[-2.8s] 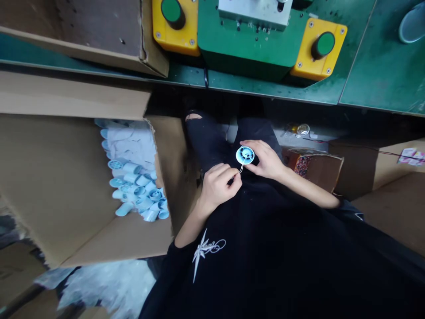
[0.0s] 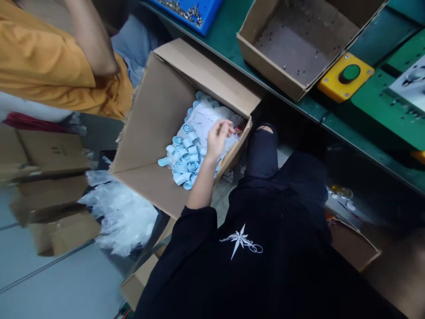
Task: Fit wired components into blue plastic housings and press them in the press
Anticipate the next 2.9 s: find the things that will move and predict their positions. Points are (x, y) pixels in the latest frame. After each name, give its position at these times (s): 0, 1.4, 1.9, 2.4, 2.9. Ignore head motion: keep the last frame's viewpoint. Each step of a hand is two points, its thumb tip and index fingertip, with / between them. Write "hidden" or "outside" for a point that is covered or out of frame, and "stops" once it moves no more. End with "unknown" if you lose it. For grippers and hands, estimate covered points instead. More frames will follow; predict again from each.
light blue plastic housing with wires: hidden hidden hidden (247, 141) (319, 211)
left hand: (227, 124)/(234, 124) (213, 144)/(211, 146) unknown

